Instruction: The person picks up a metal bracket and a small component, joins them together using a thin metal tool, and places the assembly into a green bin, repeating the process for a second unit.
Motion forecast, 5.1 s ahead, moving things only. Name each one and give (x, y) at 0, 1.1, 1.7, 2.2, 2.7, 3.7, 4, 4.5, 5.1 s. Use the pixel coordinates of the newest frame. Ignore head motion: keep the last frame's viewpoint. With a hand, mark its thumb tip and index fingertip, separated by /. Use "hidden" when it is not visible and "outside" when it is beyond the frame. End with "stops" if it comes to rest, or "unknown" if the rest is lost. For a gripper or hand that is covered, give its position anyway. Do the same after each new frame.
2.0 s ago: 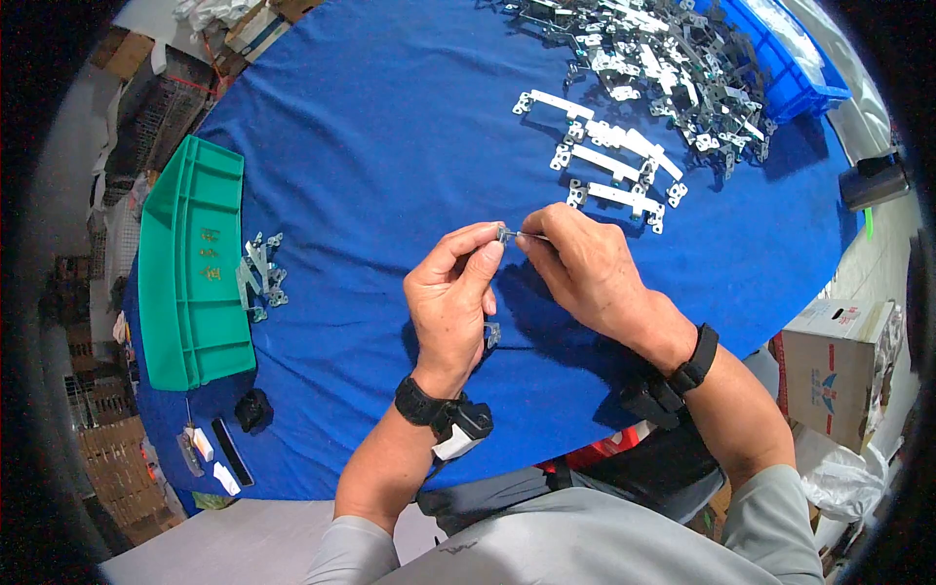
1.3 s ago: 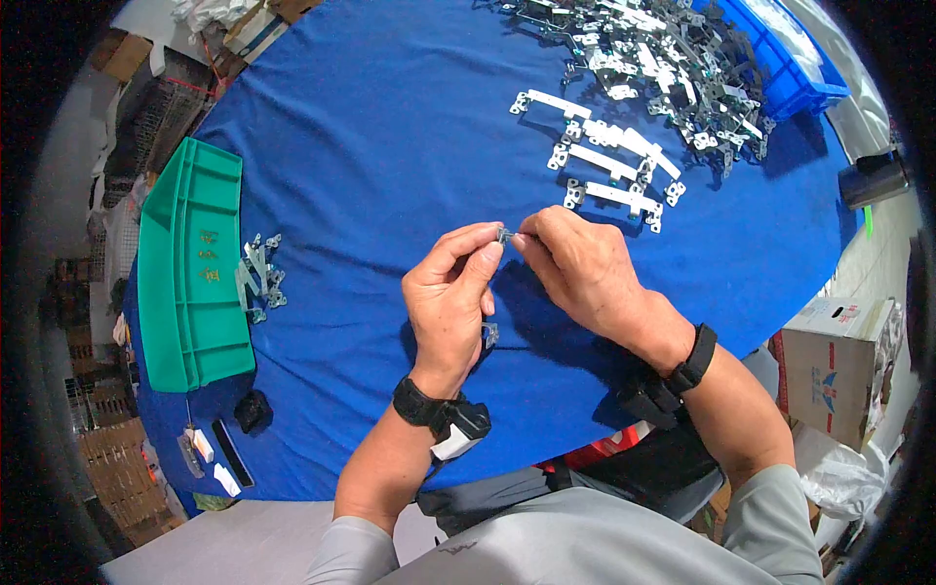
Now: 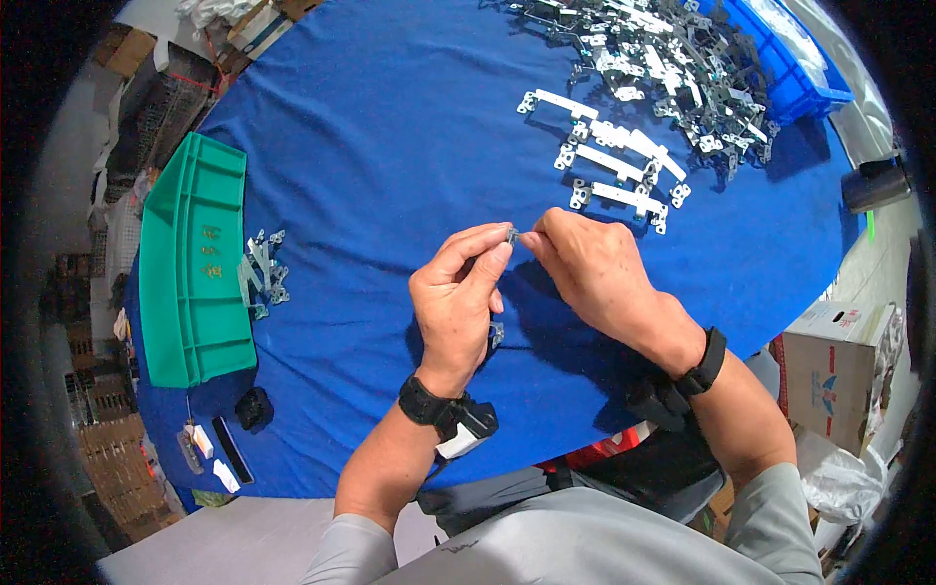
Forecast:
thin metal rod tool: (522, 234) (528, 232) (526, 230) (524, 234) (527, 236) (546, 237) (545, 238) (524, 232) (543, 237)
left hand: (503, 246)/(504, 228) (502, 247)/(502, 228) (498, 250)/(510, 232) (491, 250)/(505, 229) stops

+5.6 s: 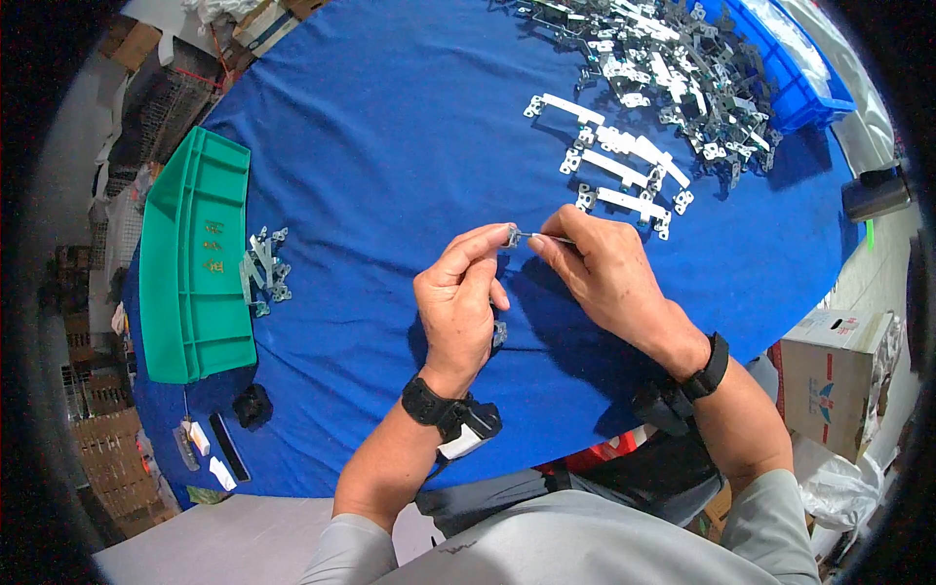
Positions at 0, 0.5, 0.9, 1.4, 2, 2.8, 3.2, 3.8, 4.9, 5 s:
thin metal rod tool: (548, 237) (545, 238) (547, 237) (533, 237) (546, 241) (544, 241) (544, 243) (529, 238) (547, 241) (548, 241)

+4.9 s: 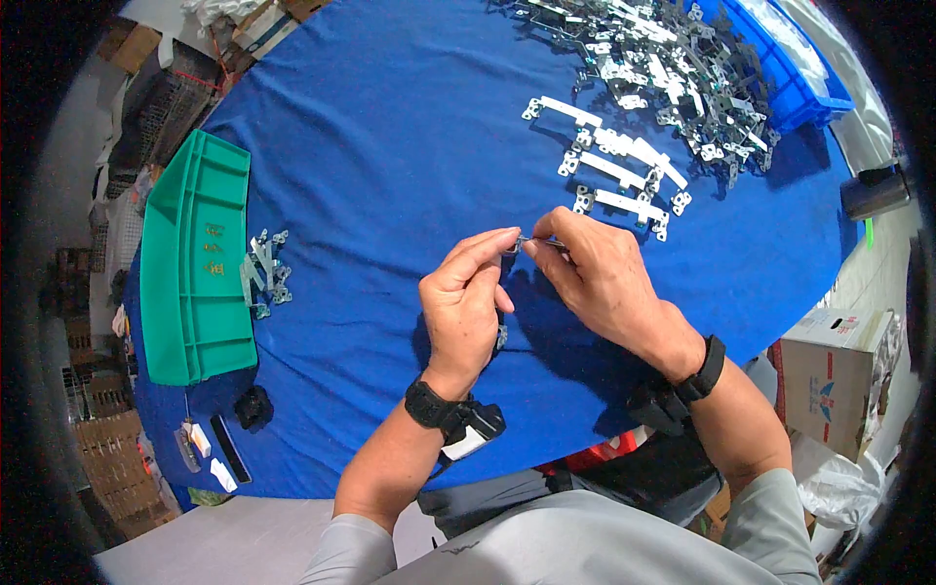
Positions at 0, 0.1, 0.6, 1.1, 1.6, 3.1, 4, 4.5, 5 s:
silver metal hinge bracket: (513, 250) (514, 249) (513, 249) (497, 275) (485, 242) (509, 244) stops
left hand: (495, 254)/(514, 232) (494, 253)/(513, 232) (495, 255)/(514, 234) (483, 246)/(476, 203) (429, 232)/(437, 193) (500, 250)/(503, 236) (502, 252)/(505, 236) stops
right hand: (531, 246)/(552, 247) (533, 245)/(554, 246) (535, 248)/(549, 240) (529, 259)/(529, 243) (537, 238)/(538, 250) (538, 256)/(553, 250) stops

